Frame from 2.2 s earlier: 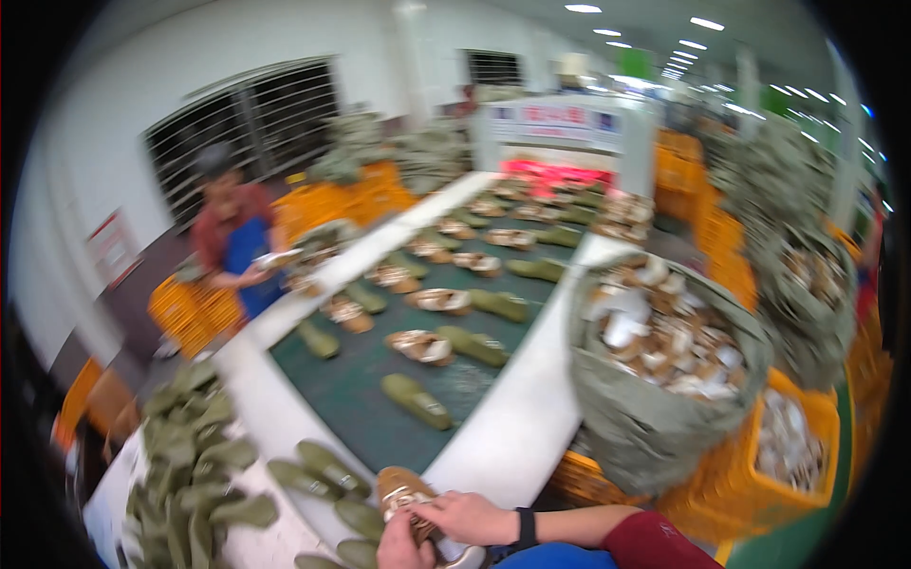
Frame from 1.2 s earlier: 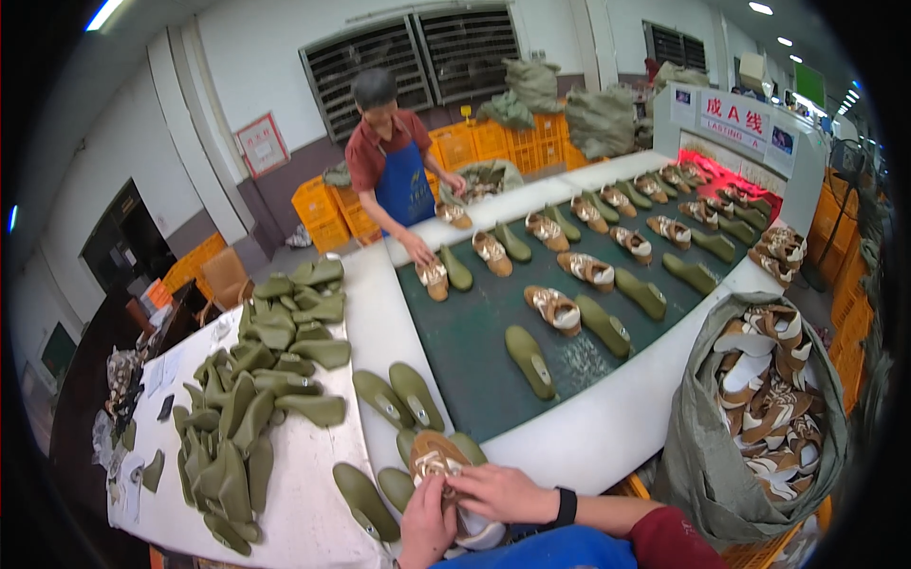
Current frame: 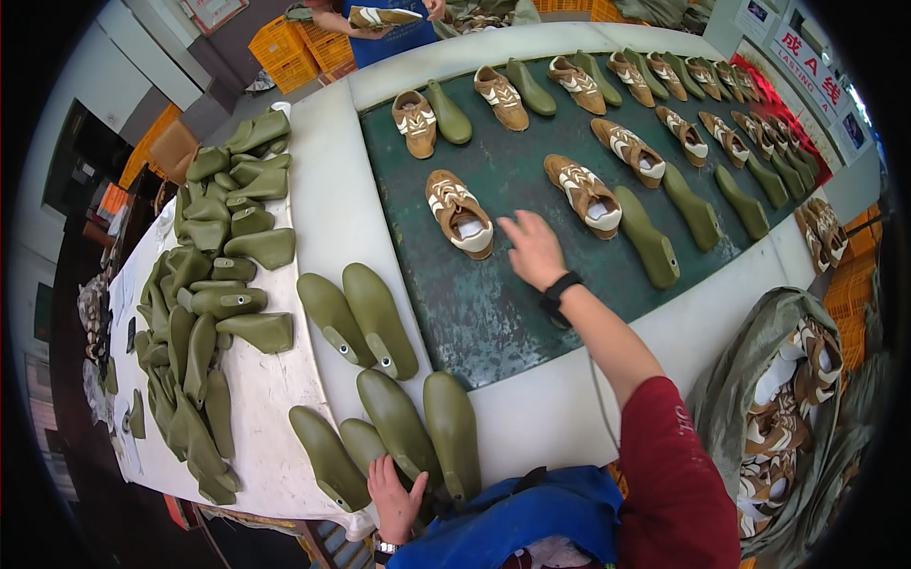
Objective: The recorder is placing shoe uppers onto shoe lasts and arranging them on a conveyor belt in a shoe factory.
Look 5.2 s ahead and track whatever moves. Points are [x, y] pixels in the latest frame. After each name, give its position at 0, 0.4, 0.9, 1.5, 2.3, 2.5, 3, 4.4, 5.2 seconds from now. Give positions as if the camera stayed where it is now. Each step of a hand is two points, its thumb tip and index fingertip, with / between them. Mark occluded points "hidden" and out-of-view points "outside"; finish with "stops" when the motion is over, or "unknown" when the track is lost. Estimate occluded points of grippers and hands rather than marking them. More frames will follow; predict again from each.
green shoe last: [526, 262] [517, 253] [559, 272] stops
left hand: [424, 478]/[388, 459] [420, 469]/[384, 455] [430, 454]/[398, 444] [404, 452]/[391, 446] [385, 443]/[378, 434] [386, 449]/[377, 439] [375, 453]/[368, 443] [399, 455]/[395, 450] [399, 455]/[395, 449]
right hand: [516, 252]/[508, 225] [535, 291]/[542, 262] [487, 351]/[473, 319] [440, 460]/[416, 434] [420, 465]/[399, 439] [434, 477]/[419, 448] [439, 467]/[425, 443] [479, 471]/[475, 459] [478, 470]/[475, 460]

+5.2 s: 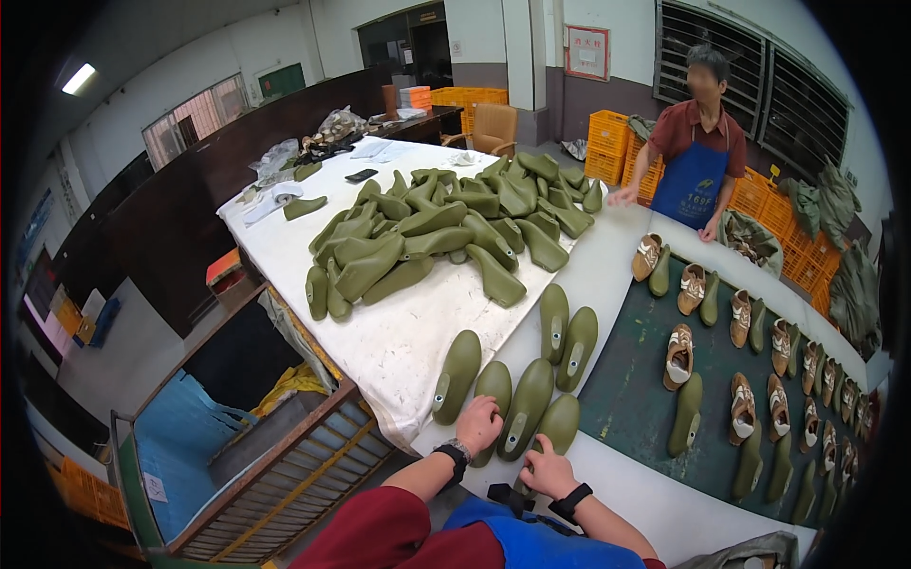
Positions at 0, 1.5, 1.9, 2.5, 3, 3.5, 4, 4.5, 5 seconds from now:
green shoe last: [554, 434] [615, 393] [629, 382] [641, 395] stops
right hand: [525, 471]/[529, 465] [602, 402]/[604, 391] [607, 395]/[609, 384] [594, 443]/[603, 423] [666, 525]/[673, 514] outside outside outside outside

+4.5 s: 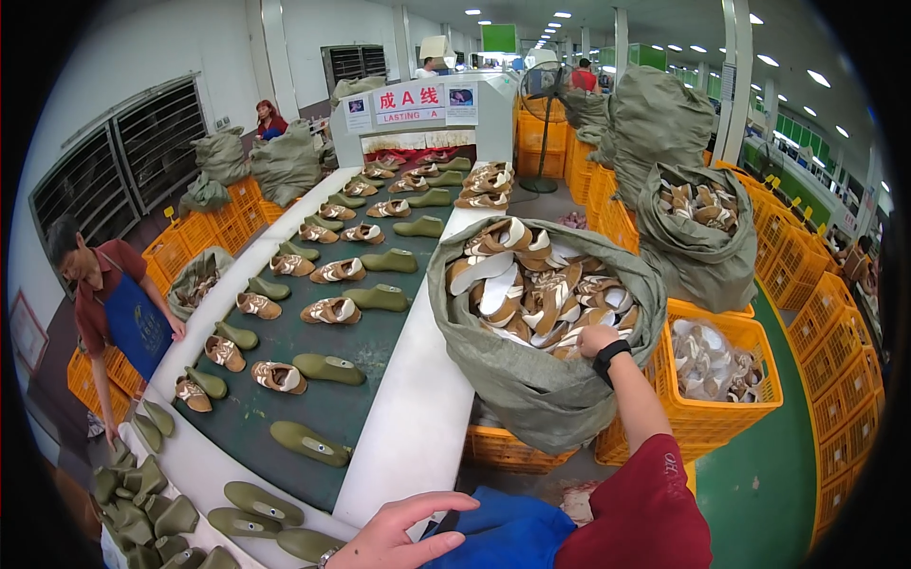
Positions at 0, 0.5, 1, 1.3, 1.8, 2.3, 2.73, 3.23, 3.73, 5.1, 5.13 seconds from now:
brown and white shoe upper: hidden [586, 337] [378, 417] [317, 466] [332, 499] [315, 469] [309, 480] [318, 487] [337, 488] [289, 452] [287, 448]
left hand: [460, 539]/[473, 508] [426, 537]/[432, 504] [319, 446]/[307, 414] [244, 456]/[259, 446] [251, 458]/[270, 459] [324, 486]/[301, 470] [321, 483]/[312, 473] [330, 488]/[318, 472] [344, 489]/[342, 486] [329, 535]/[305, 518] [335, 544]/[311, 528]
right hand: [580, 351]/[578, 347] [580, 341]/[580, 326] [491, 354]/[468, 332] [411, 468]/[380, 398] [368, 496]/[324, 469] [345, 469]/[316, 449] [351, 470]/[332, 473] [339, 459]/[323, 451] [349, 444]/[330, 424] [332, 476]/[322, 470] [326, 469]/[317, 463]

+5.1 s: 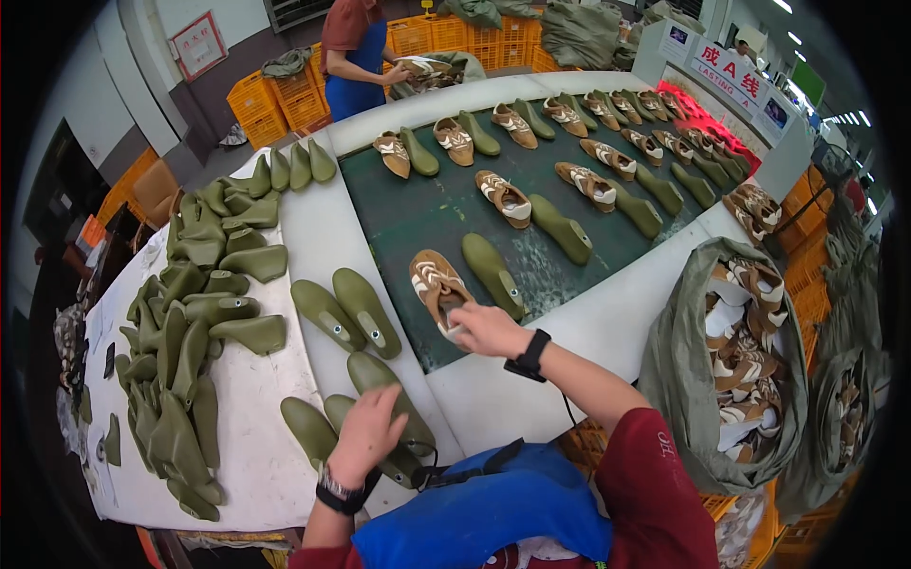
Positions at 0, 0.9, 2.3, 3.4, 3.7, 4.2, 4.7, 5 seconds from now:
brown and white shoe upper: [443, 296] [467, 234] stops
brown and white shoe upper: hidden hidden [733, 412] [612, 342] [450, 370] [417, 370] [391, 366] [448, 360]
left hand: [404, 420]/[397, 390] [409, 454]/[396, 418] [376, 444]/[377, 415] [482, 442]/[476, 362] [421, 432]/[398, 357] [374, 374]/[328, 324] [405, 393]/[396, 359] [437, 397]/[407, 352]
right hand: [458, 339]/[455, 327] [598, 286]/[596, 270] [710, 400]/[720, 411] [628, 395]/[643, 386] [517, 366]/[521, 336] [486, 378]/[474, 356] [450, 415]/[447, 389] [471, 383]/[479, 353]

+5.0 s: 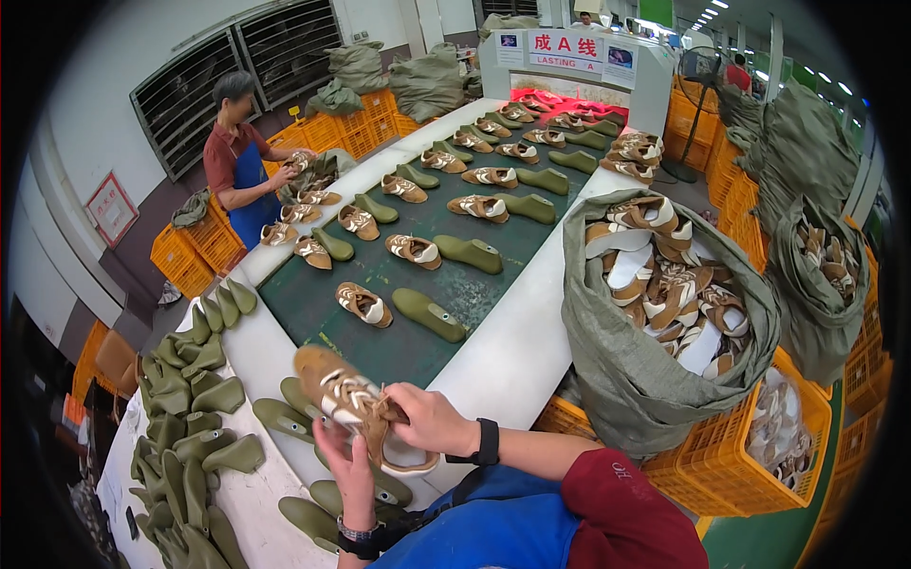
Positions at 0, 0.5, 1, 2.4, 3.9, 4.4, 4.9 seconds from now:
brown and white shoe upper: [364, 410] [382, 410] [386, 425] [338, 469] [348, 511] [339, 494] [339, 470]
left hand: [367, 441]/[337, 416] [369, 437]/[364, 424] [365, 438]/[359, 430] [312, 485]/[312, 477] [335, 523]/[335, 519] [327, 505]/[328, 501] [332, 482]/[330, 477]
right hand: [393, 422]/[386, 396] [394, 437]/[383, 401] [409, 438]/[394, 437] [479, 533]/[437, 534] [526, 504]/[474, 513] [481, 506]/[412, 532] [476, 462]/[423, 456]

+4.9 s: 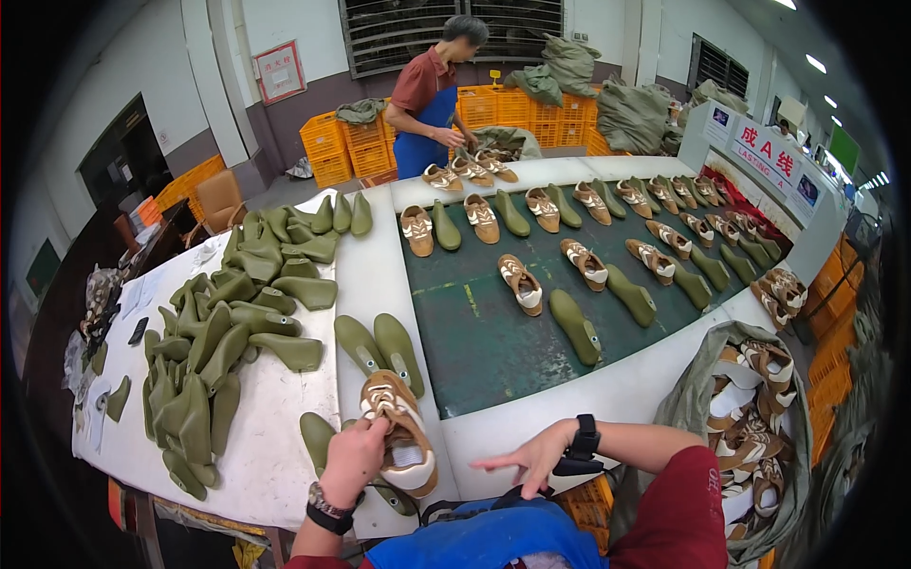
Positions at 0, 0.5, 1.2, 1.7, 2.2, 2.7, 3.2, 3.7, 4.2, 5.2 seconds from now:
brown and white shoe upper: [397, 432] [435, 427] [340, 428] [421, 312] [448, 326] [460, 315] stops
green shoe last: [399, 354] [399, 354] [396, 349] [476, 338] [498, 332] [502, 333] [505, 344] stops
left hand: [381, 437]/[383, 432] [425, 450]/[414, 436] [326, 450]/[310, 434] [400, 323]/[401, 303] [442, 325]/[443, 317] [454, 333]/[453, 306] [415, 428]/[406, 395] [346, 490]/[313, 465] [357, 479]/[331, 449] [387, 502]/[370, 461]
right hand: [522, 498]/[475, 461] [451, 476]/[435, 457] [390, 391]/[386, 377] [482, 371]/[475, 366] [507, 377]/[501, 372] [511, 375]/[506, 373] [483, 406]/[473, 387] [394, 477]/[384, 457] [401, 471]/[398, 462] [401, 500]/[388, 470]

